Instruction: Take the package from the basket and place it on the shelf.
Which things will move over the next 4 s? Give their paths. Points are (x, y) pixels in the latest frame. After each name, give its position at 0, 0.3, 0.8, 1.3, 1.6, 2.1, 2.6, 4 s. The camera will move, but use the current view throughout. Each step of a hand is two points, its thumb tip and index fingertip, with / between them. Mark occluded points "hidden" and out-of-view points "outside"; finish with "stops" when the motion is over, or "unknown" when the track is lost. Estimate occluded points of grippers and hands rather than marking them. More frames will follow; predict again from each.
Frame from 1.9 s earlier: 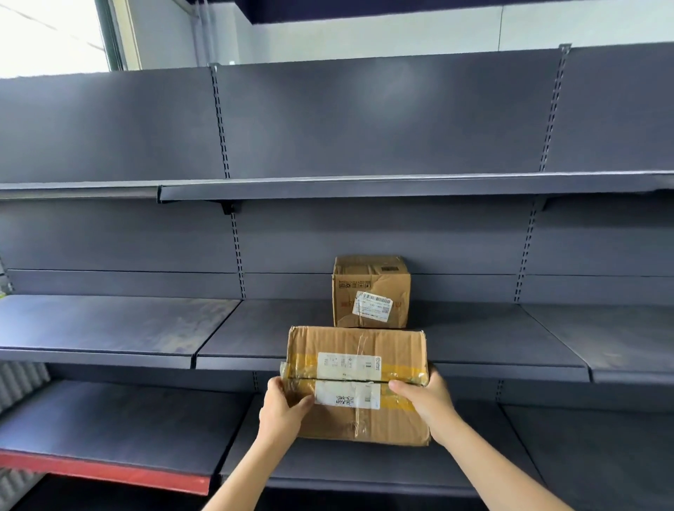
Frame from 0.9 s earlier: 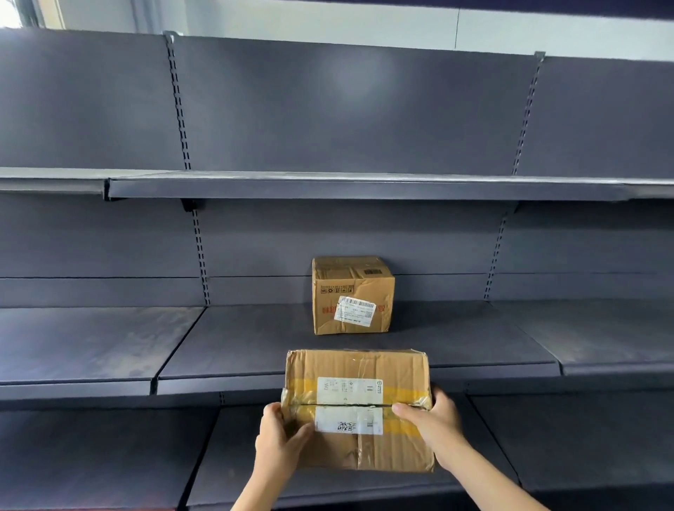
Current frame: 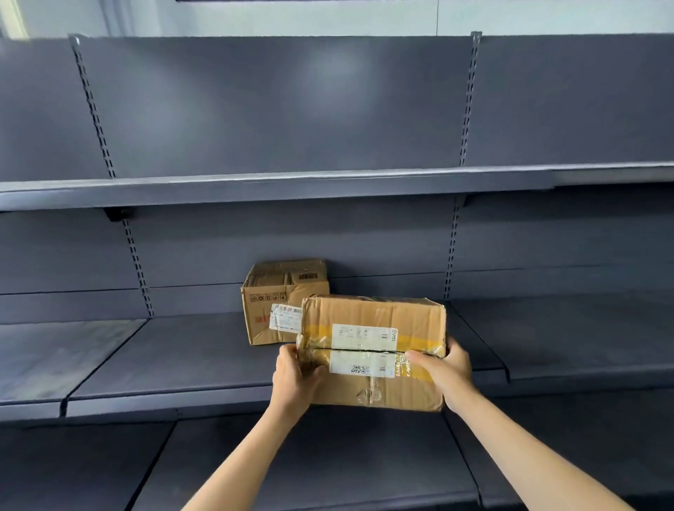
cardboard box with yellow tape: (372, 352) (399, 342) (407, 336) (401, 329) (396, 318) (389, 302) (384, 296) (382, 296)
left hand: (325, 366)/(304, 351) (356, 360)/(334, 345) (363, 353)/(351, 345) (361, 339)/(356, 342) (370, 329)/(355, 321) (371, 326)/(352, 305) (366, 317)/(336, 303) (364, 350)/(347, 335)
right hand: (403, 356)/(422, 342) (430, 344)/(446, 331) (435, 338)/(450, 325) (428, 336)/(444, 319) (421, 324)/(436, 308) (410, 309)/(425, 295) (403, 303)/(416, 290) (402, 344)/(419, 326)

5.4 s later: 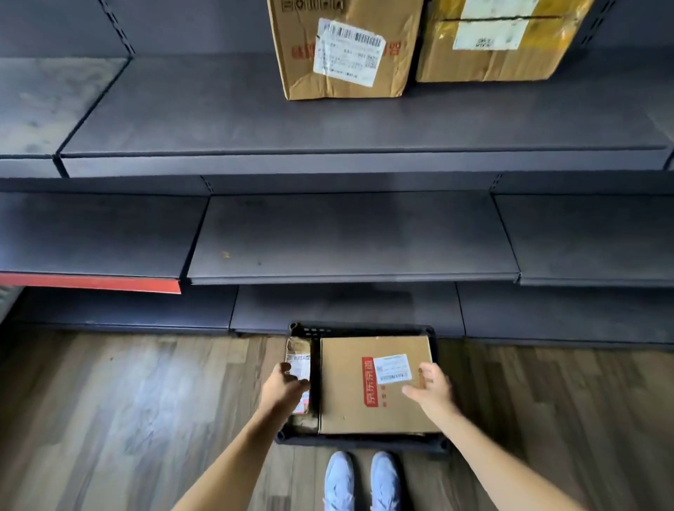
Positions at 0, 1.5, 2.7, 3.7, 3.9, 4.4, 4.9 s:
small narrow taped parcel: (299, 379) (296, 377) (312, 337) (398, 94) (410, 12) outside outside
left hand: (305, 387)/(290, 369) (299, 410)/(293, 414) (289, 354)/(285, 353) (331, 66)/(314, 74) outside outside outside
right hand: (405, 396)/(417, 374) (298, 362)/(297, 332) (332, 326)/(341, 308) (447, 99)/(480, 86) (468, 23)/outside outside outside

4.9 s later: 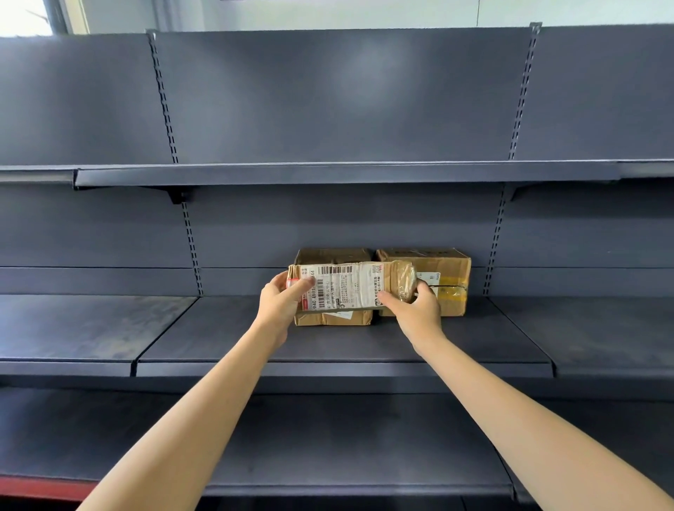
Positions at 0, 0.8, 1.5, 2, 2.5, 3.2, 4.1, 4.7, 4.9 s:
small narrow taped parcel: (352, 286) (365, 319) (359, 351) (344, 359) (328, 361) (257, 337) (236, 311) (247, 296) (248, 296)
left hand: (311, 277)/(303, 272) (336, 292)/(320, 273) (327, 325)/(321, 306) (306, 345)/(302, 337) (291, 350)/(288, 347) (215, 341)/(210, 335) (202, 328)/(200, 309) (216, 308)/(218, 294) (217, 306)/(219, 293)
right hand: (378, 292)/(395, 281) (378, 344)/(384, 332) (375, 380)/(382, 368) (367, 372)/(376, 368) (354, 362)/(365, 361) (283, 338)/(294, 331) (252, 326)/(274, 303) (264, 310)/(288, 292) (266, 309)/(289, 292)

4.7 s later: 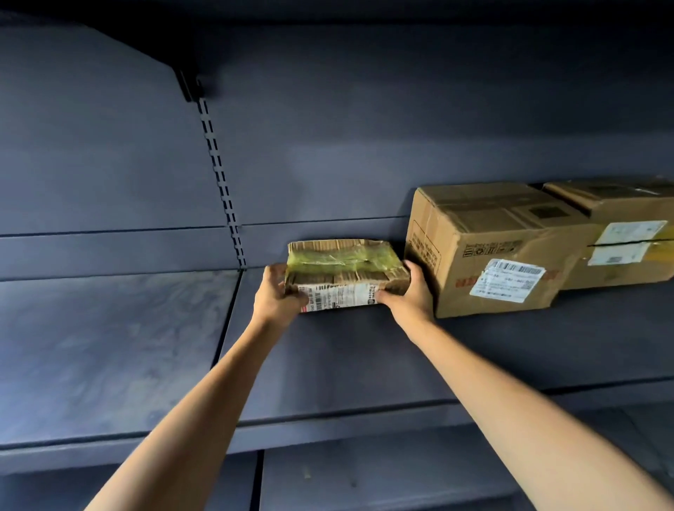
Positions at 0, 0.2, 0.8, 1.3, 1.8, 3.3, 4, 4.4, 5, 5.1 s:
left hand: (302, 302)/(293, 274) (304, 299)/(295, 272) (307, 318)/(280, 287) (360, 373)/(328, 339) outside/(514, 487) outside outside unknown
right hand: (374, 293)/(402, 259) (374, 292)/(402, 259) (380, 312)/(411, 281) (460, 382)/(469, 337) outside outside outside unknown

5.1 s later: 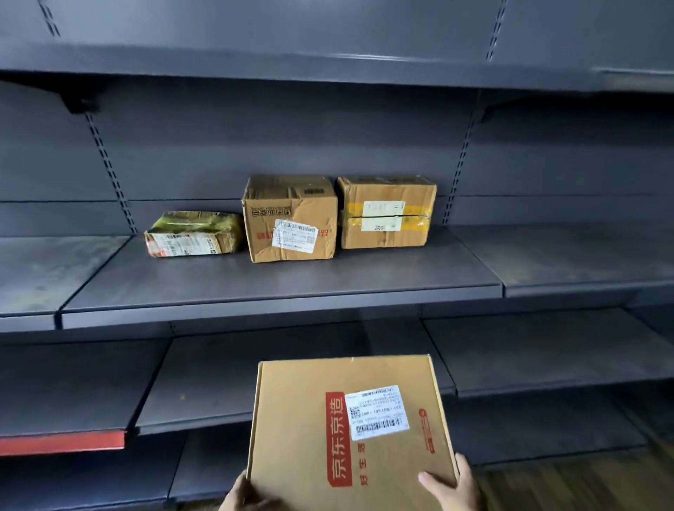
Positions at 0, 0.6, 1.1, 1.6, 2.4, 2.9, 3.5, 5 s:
flat cardboard box with red logo: hidden (346, 397) (345, 382) (374, 346) (385, 261) (389, 277) (372, 291) (407, 285)

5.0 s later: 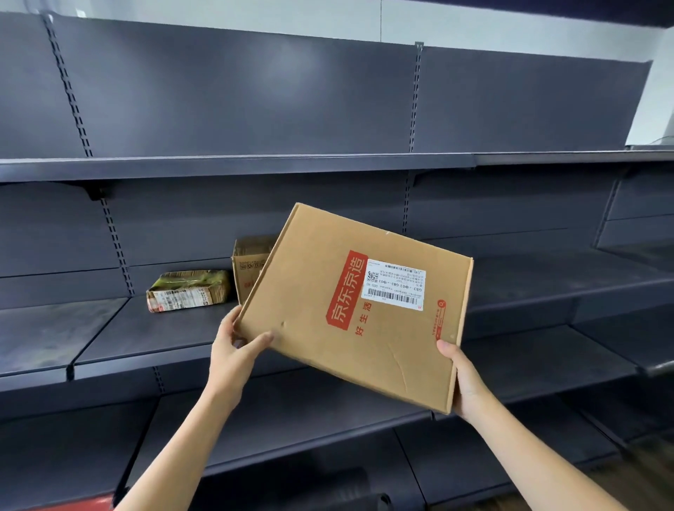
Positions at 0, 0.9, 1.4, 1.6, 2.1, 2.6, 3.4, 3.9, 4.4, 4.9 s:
flat cardboard box with red logo: (360, 303) (346, 293) (342, 303) (365, 309) (375, 322) (394, 306) (402, 301) (406, 284) (396, 279) (389, 290)
left hand: (273, 334)/(246, 304) (357, 373)/(308, 335) (308, 369)/(286, 320) (310, 369)/(295, 314) (314, 375)/(303, 318) (314, 341)/(316, 312) (298, 336)/(302, 315) (362, 357)/(336, 317) (335, 352)/(318, 311) (309, 341)/(306, 292)
right hand: (434, 342)/(420, 341) (403, 352)/(388, 346) (443, 316)/(460, 288) (422, 332)/(431, 299) (424, 347)/(433, 317) (436, 351)/(450, 333) (430, 358)/(453, 342) (411, 355)/(438, 339) (492, 273)/(534, 262) (483, 301)/(497, 282)

